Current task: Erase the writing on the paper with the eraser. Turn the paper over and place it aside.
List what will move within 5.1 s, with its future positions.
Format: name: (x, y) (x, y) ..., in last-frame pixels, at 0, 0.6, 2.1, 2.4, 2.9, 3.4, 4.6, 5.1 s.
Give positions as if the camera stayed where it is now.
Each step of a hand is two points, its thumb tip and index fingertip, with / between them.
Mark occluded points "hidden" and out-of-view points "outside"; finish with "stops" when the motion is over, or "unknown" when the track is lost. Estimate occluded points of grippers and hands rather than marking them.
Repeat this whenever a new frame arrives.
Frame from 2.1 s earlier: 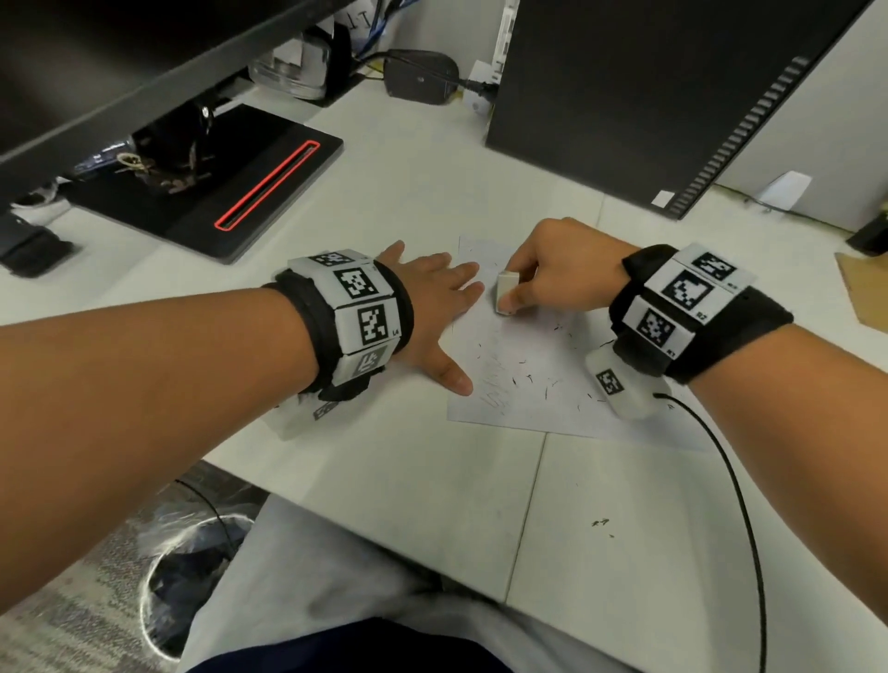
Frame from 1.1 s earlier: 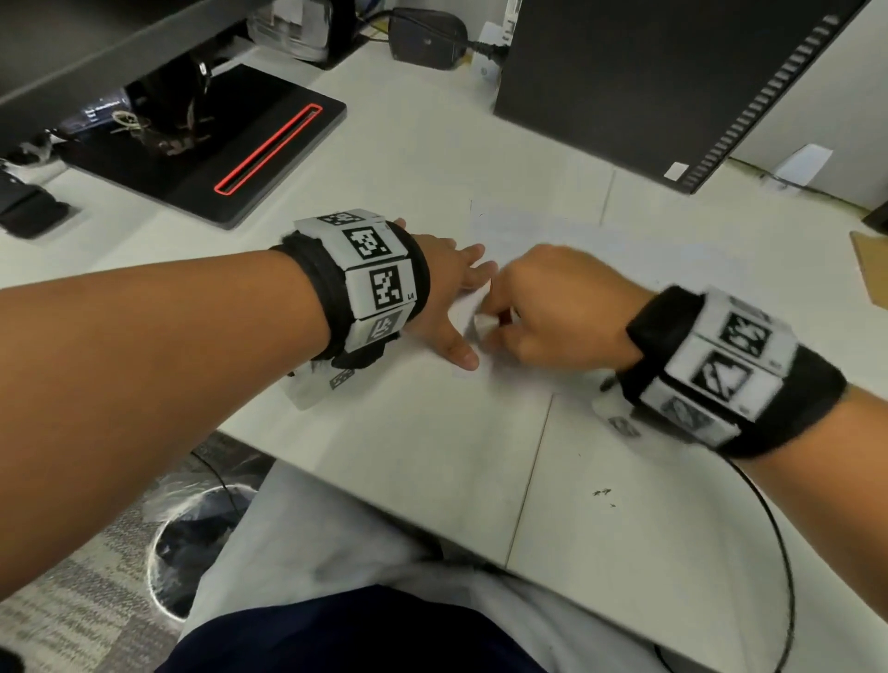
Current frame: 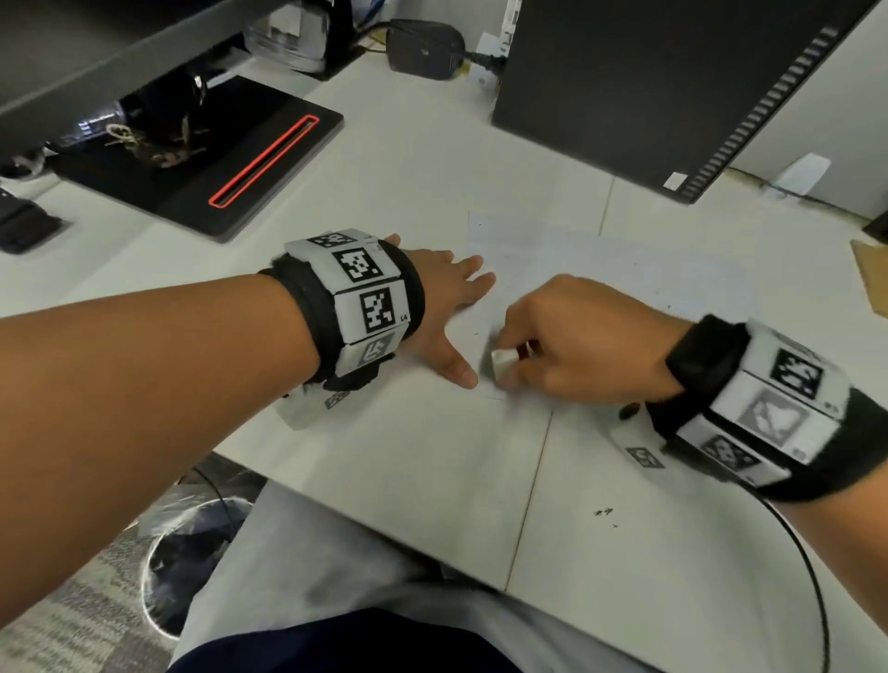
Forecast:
small white eraser: (504, 365) (520, 363) (511, 326) (520, 381) (533, 369) (513, 279) outside hidden
left hand: (475, 383)/(489, 269) (477, 384)/(491, 271) (479, 386)/(494, 273) (480, 385)/(492, 271) (482, 386)/(492, 272) (483, 387)/(494, 271) (633, 254)/(624, 230) (597, 271)/(604, 218)
right hand: (496, 368)/(512, 379) (513, 372)/(530, 381) (507, 340)/(526, 349) (508, 387)/(538, 396) (525, 374)/(542, 380) (508, 291)/(522, 295) (866, 387)/(863, 381) (869, 384)/(881, 374)

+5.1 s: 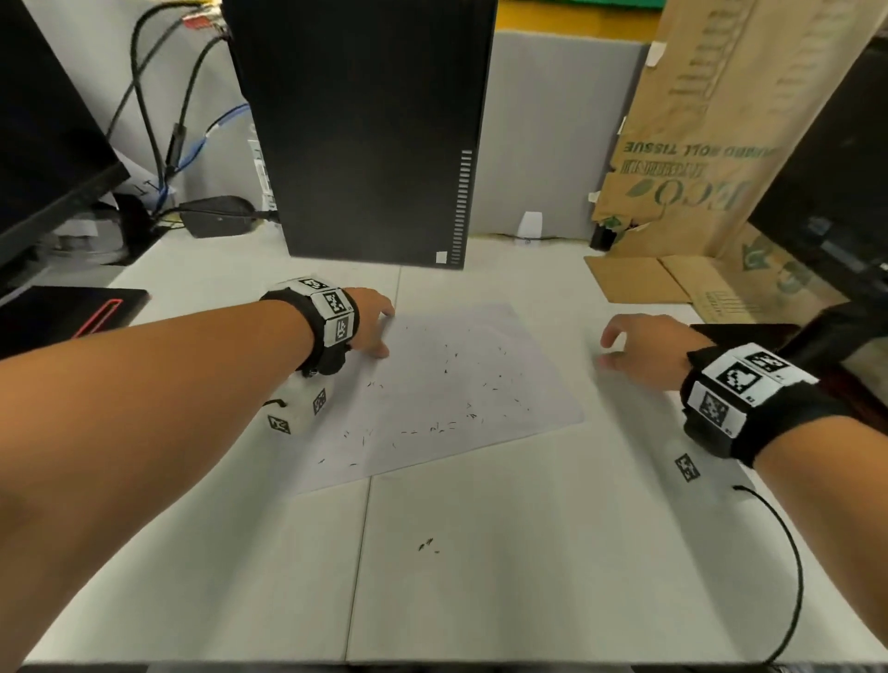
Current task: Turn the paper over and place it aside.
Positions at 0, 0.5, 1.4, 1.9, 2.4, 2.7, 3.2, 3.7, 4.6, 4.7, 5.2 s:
white sheet of paper: (441, 384) (417, 384) (366, 304) (354, 210) (342, 236) (335, 182) (347, 229) (341, 230) (499, 215) (511, 262) (568, 306)
dark eraser dust: (447, 409) (429, 403) (400, 322) (388, 438) (388, 438) (388, 438) (388, 438) (388, 438) (388, 438) (388, 438) hidden
left hand: (392, 345)/(389, 303) (367, 352)/(359, 322) (251, 319)/(248, 304) (191, 249)/(197, 233) (192, 291)/(208, 268) (174, 276)/(186, 233) (207, 323)/(220, 289) (218, 360)/(237, 336) (375, 308)/(380, 271) (411, 329)/(413, 287) (501, 337)/(501, 313)
right hand: (601, 358)/(608, 347) (474, 405)/(475, 386) (402, 281)/(384, 283) (400, 205)/(377, 186) (373, 264)/(347, 245) (375, 246)/(357, 227) (375, 287)/(363, 266) (375, 328)/(362, 307) (520, 323)/(510, 299) (545, 348)/(537, 326) (614, 346)/(610, 350)

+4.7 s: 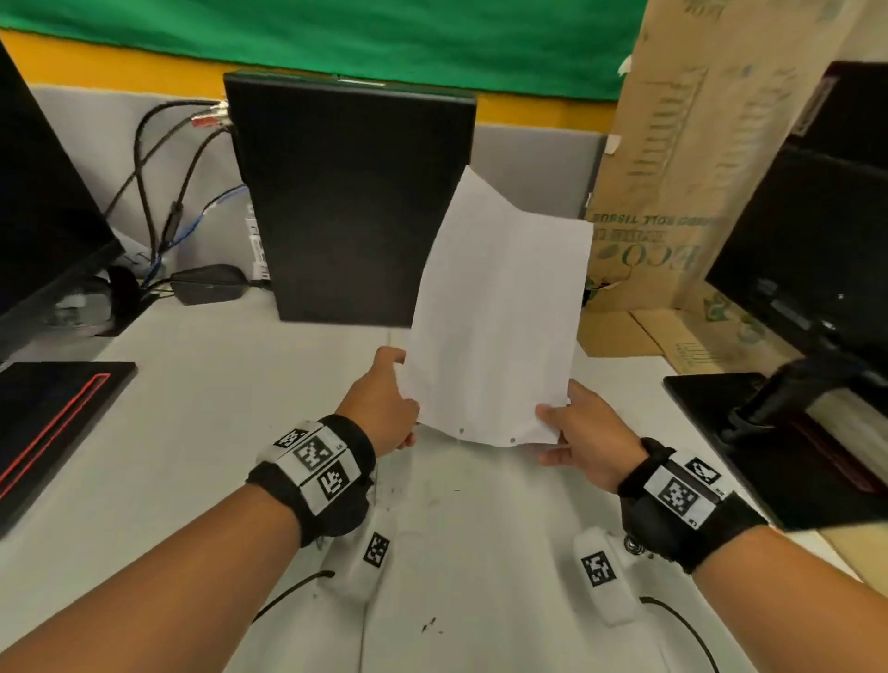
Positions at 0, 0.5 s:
white sheet of paper: (497, 322) (561, 355)
left hand: (408, 398)/(408, 356) (492, 398)/(490, 374)
right hand: (535, 411)/(526, 389) (599, 402)/(595, 406)

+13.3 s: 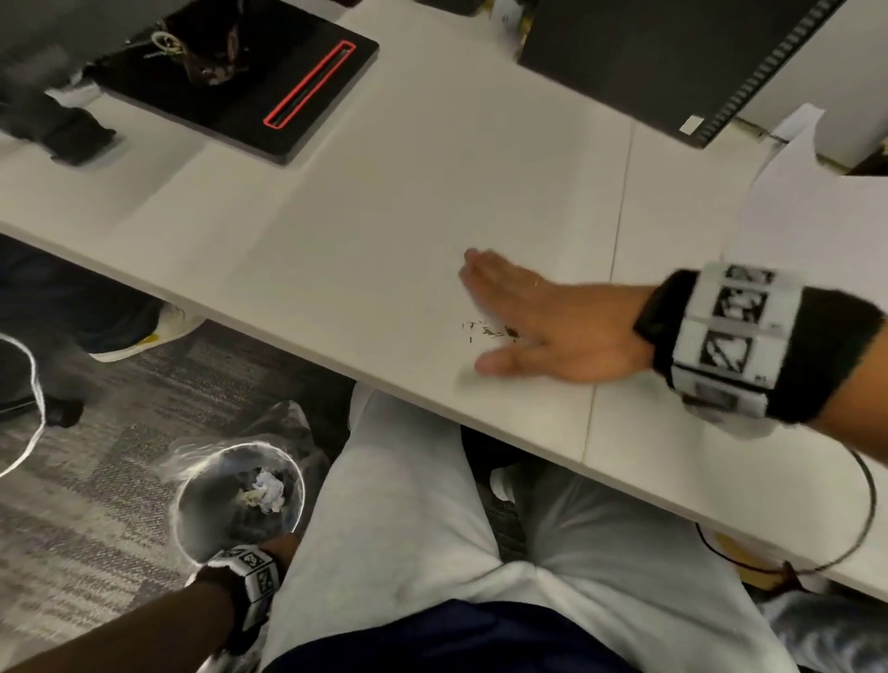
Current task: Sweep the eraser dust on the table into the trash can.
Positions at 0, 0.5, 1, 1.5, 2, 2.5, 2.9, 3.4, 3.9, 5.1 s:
dark eraser dust: (488, 332) (508, 325) (508, 325) (508, 325) (508, 325) (485, 323) (426, 337) (388, 352) hidden hidden
round trash can with clear liner: (240, 505) (240, 505) (236, 508) (240, 498) (238, 482) (262, 426) (268, 421) stops
right hand: (480, 357)/(470, 267) (356, 458)/(329, 450) (310, 496)/(312, 478) (302, 507)/(320, 502) (293, 456)/(263, 444) (439, 376)/(512, 308) (420, 394)/(490, 297) (347, 422)/(407, 306) (316, 383)/(372, 290) (261, 488)/(332, 344)

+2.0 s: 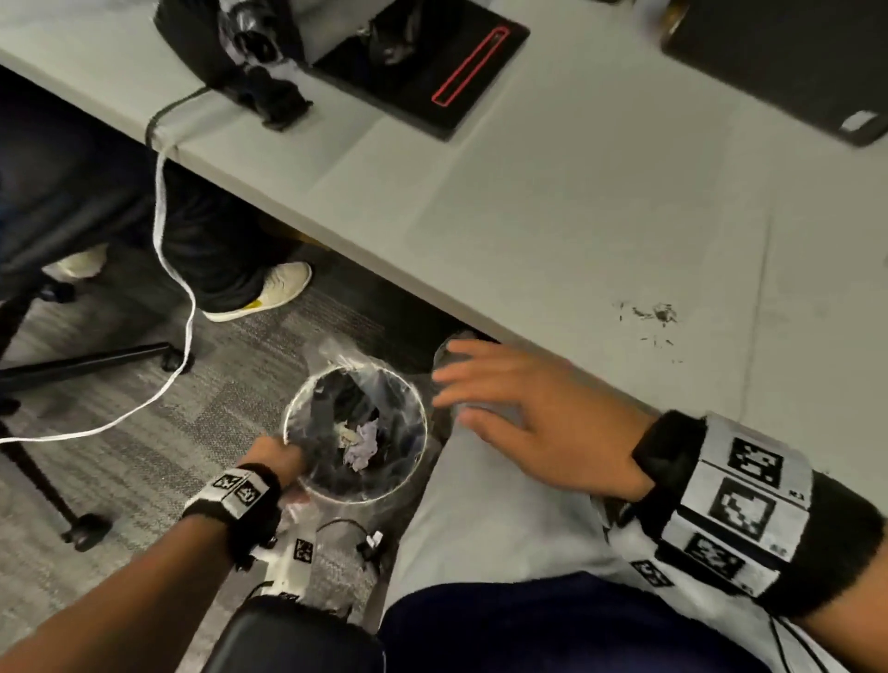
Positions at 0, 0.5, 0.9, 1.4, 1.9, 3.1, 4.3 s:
dark eraser dust: (652, 316) (627, 306) (573, 312) (537, 323) hidden hidden hidden
round trash can with clear liner: (357, 433) (406, 379) (427, 372) (428, 370) (430, 371) (423, 368) (382, 379)
left hand: (299, 460)/(299, 472) (325, 411)/(332, 420) (320, 401)/(338, 408) (326, 408)/(344, 412) (331, 394)/(346, 402) (344, 390)/(354, 396) (323, 427)/(331, 428)
right hand: (454, 404)/(421, 392) (610, 344)/(665, 292) (608, 355)/(656, 276) (536, 372)/(573, 276) (502, 334)/(538, 259) (453, 421)/(500, 306) (471, 426)/(464, 386)

